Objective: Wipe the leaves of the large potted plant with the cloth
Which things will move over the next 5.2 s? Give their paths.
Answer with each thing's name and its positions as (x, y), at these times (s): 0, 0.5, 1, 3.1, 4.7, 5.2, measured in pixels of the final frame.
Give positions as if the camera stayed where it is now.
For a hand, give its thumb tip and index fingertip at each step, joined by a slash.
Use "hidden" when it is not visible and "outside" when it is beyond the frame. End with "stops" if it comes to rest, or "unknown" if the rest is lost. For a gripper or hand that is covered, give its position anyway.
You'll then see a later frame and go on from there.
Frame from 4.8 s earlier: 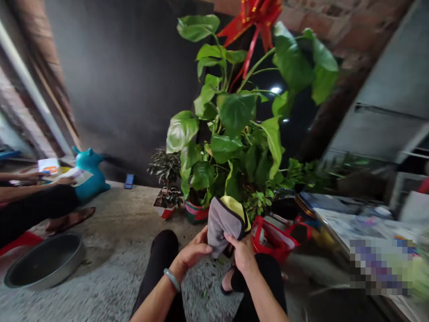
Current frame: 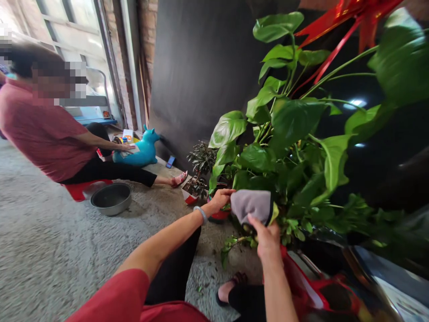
gray and yellow-green cloth: (253, 207) (255, 205) (258, 201) (219, 193) (238, 219) (229, 223)
left hand: (232, 200)/(236, 193) (232, 204)/(236, 196) (235, 209)/(238, 204) unknown
right hand: (252, 213)/(259, 209) (256, 211)/(262, 207) (256, 208)/(264, 205) (217, 192)/(225, 193) (235, 220)/(244, 224) (228, 224)/(235, 228)

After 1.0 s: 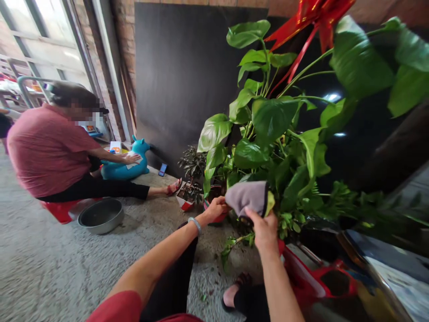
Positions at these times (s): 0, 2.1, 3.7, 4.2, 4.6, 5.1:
gray and yellow-green cloth: (249, 199) (212, 195) (233, 219) (224, 224) (234, 203) (238, 199)
right hand: (247, 206)/(255, 202) (211, 195)/(219, 195) (230, 221)/(240, 223) (223, 225)/(231, 228) (233, 204)/(244, 204) (233, 204)/(243, 205)

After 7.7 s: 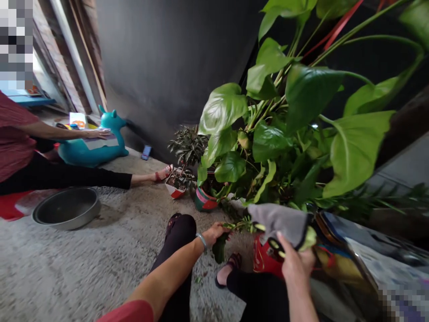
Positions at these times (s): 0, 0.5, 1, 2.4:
gray and yellow-green cloth: (282, 225) (261, 242) (239, 260) (305, 207)
left hand: (232, 230)/(232, 230) (228, 231)/(230, 233) (226, 230)/(228, 232) (260, 211)/(255, 195)

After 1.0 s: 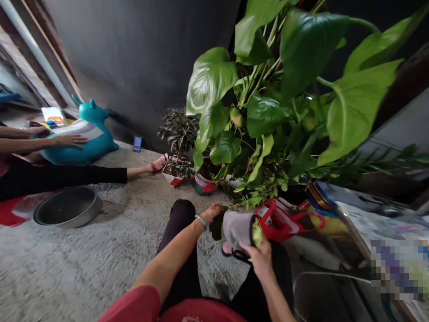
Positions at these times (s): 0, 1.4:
gray and yellow-green cloth: (241, 233) (302, 177)
left hand: (227, 209)/(229, 210) (258, 188)/(253, 173)
right hand: (244, 236)/(253, 227) (296, 194)/(307, 184)

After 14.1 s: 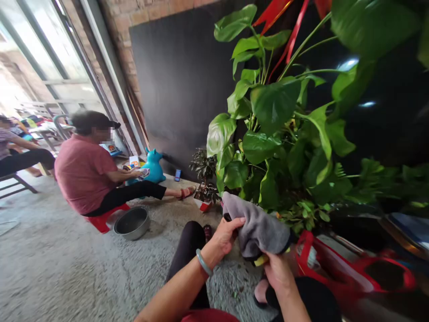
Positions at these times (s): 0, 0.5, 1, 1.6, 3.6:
gray and yellow-green cloth: (258, 230) (271, 240) (277, 168) (276, 179) (254, 208)
left hand: (245, 220)/(243, 214) (259, 225)/(254, 220) (245, 223)/(244, 222) (206, 236)/(207, 230) unknown

